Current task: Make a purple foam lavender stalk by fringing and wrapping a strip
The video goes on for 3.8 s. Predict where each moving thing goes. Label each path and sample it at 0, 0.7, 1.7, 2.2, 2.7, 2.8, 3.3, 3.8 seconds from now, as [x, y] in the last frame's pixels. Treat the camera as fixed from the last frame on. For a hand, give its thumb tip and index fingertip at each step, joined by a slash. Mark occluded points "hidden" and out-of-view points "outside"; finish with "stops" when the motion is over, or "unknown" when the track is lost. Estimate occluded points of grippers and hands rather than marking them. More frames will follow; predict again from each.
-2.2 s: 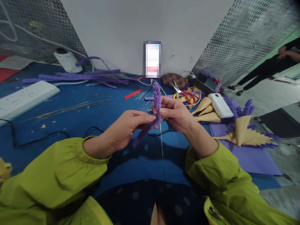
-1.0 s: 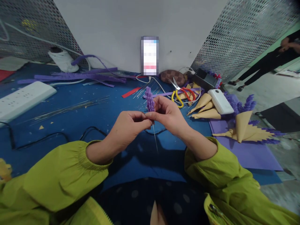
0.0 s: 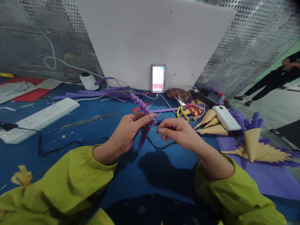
purple foam lavender stalk on wire stem: [150, 115] [151, 117] [151, 118] [143, 112] [141, 110] [141, 110] [136, 108] [136, 107]
blue hot glue gun: hidden hidden hidden [171, 124] [177, 106] [184, 100] [179, 117] [173, 122]
left hand: [156, 115]/[156, 117] [156, 117]/[155, 119] [157, 118]/[156, 120] [149, 109]/[148, 113] [147, 107]/[147, 111] [146, 106]/[146, 111] [143, 104]/[141, 109] [143, 104]/[141, 108]
right hand: [157, 131]/[160, 135] [157, 134]/[160, 137] [157, 133]/[160, 137] [174, 121]/[185, 128] [175, 112]/[178, 111] [181, 107]/[179, 106] [174, 128]/[173, 123] [167, 131]/[168, 118]

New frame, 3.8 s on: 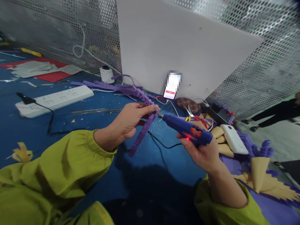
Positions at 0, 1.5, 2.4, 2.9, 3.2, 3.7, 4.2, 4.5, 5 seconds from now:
blue hot glue gun: [189, 131] [185, 132] [183, 134] [182, 136] [181, 137] [179, 138] [177, 139] [180, 138] [199, 116]
right hand: [179, 139]/[182, 126] [175, 142]/[175, 122] [174, 144]/[176, 124] [174, 146]/[175, 125] [173, 146]/[173, 126] [172, 147]/[172, 128] [170, 148]/[170, 130] [174, 149]/[173, 131] [195, 112]/[192, 118]

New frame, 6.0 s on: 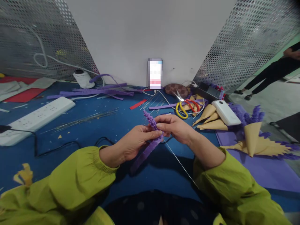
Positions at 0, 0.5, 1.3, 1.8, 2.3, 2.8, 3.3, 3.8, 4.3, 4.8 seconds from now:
purple foam lavender stalk on wire stem: [156, 129] [158, 128] [159, 129] [160, 127] [158, 126] [157, 126] [161, 123] [160, 128] [159, 123] [159, 122]
left hand: [166, 132]/[166, 133] [165, 131]/[163, 134] [162, 137]/[162, 138] [161, 136]/[159, 140] [162, 136]/[163, 134] [162, 130]/[163, 132] [163, 131]/[165, 132] [164, 135]/[161, 140] [162, 134]/[161, 136] [162, 134]/[162, 136]
right hand: [155, 125]/[152, 125] [157, 125]/[154, 125] [157, 128]/[156, 128] [154, 129]/[161, 128] [150, 127]/[162, 126] [155, 125]/[157, 123] [161, 126]/[160, 123] [158, 132]/[161, 130] [153, 128]/[162, 125] [152, 128]/[162, 125]

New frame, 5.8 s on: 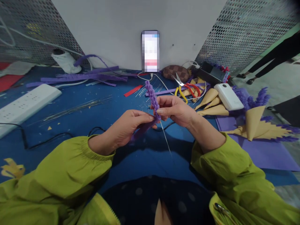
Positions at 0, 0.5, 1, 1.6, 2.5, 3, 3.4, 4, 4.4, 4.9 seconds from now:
purple foam lavender stalk on wire stem: [156, 111] [155, 109] [152, 108] [137, 95] [136, 125] [152, 137] [159, 147] [160, 145] [160, 144] [156, 140]
left hand: [157, 118]/[157, 124] [156, 120]/[157, 126] [155, 121]/[156, 122] [147, 104]/[146, 107] [143, 126]/[143, 123] [158, 146]/[157, 144] [163, 157]/[162, 155] [162, 154]/[161, 153] [162, 153]/[162, 153] [161, 149]/[158, 147]
right hand: [155, 114]/[155, 111] [148, 116]/[155, 112] [144, 114]/[155, 111] [143, 120]/[146, 124] [144, 137]/[143, 138] [151, 135]/[153, 128] [159, 123]/[162, 127] [162, 119]/[159, 121] [163, 116]/[161, 122] [154, 126]/[162, 127]

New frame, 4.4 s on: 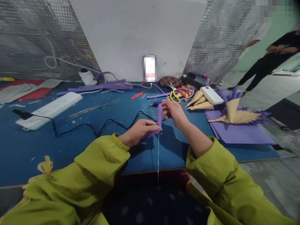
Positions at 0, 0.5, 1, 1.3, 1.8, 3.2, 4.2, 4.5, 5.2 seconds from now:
purple foam lavender stalk on wire stem: [159, 122] [156, 119] [146, 113] stops
left hand: [161, 127]/[161, 130] [160, 122]/[158, 124] [150, 110]/[150, 113] [152, 114]/[149, 115] [151, 113]/[150, 113] [146, 111]/[145, 113] [152, 113]/[150, 115] [153, 114]/[150, 117] [150, 113]/[150, 116]
right hand: [160, 101]/[160, 109] [155, 109]/[160, 113] [150, 123]/[152, 126] [150, 123]/[151, 127] [151, 123]/[151, 126] [151, 122]/[152, 122] [153, 121]/[153, 122] [153, 120]/[153, 122] [169, 102]/[173, 104]

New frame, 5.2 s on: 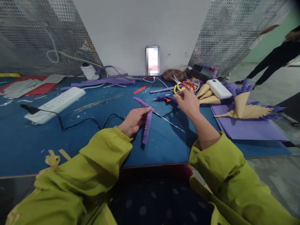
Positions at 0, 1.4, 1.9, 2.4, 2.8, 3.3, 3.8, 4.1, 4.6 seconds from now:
purple foam lavender stalk on wire stem: [150, 109] [147, 107] [139, 101] stops
blue hot glue gun: [167, 98] [179, 90] [169, 109] [160, 114] stops
left hand: [153, 108]/[153, 110] [150, 105]/[151, 107] [143, 98]/[143, 101] [145, 98]/[146, 102] [146, 99]/[146, 102] [146, 98]/[146, 102] [145, 98]/[145, 101] stops
right hand: [173, 96]/[177, 98] [176, 90]/[172, 92] [163, 119]/[166, 111] [157, 122]/[165, 121] stops

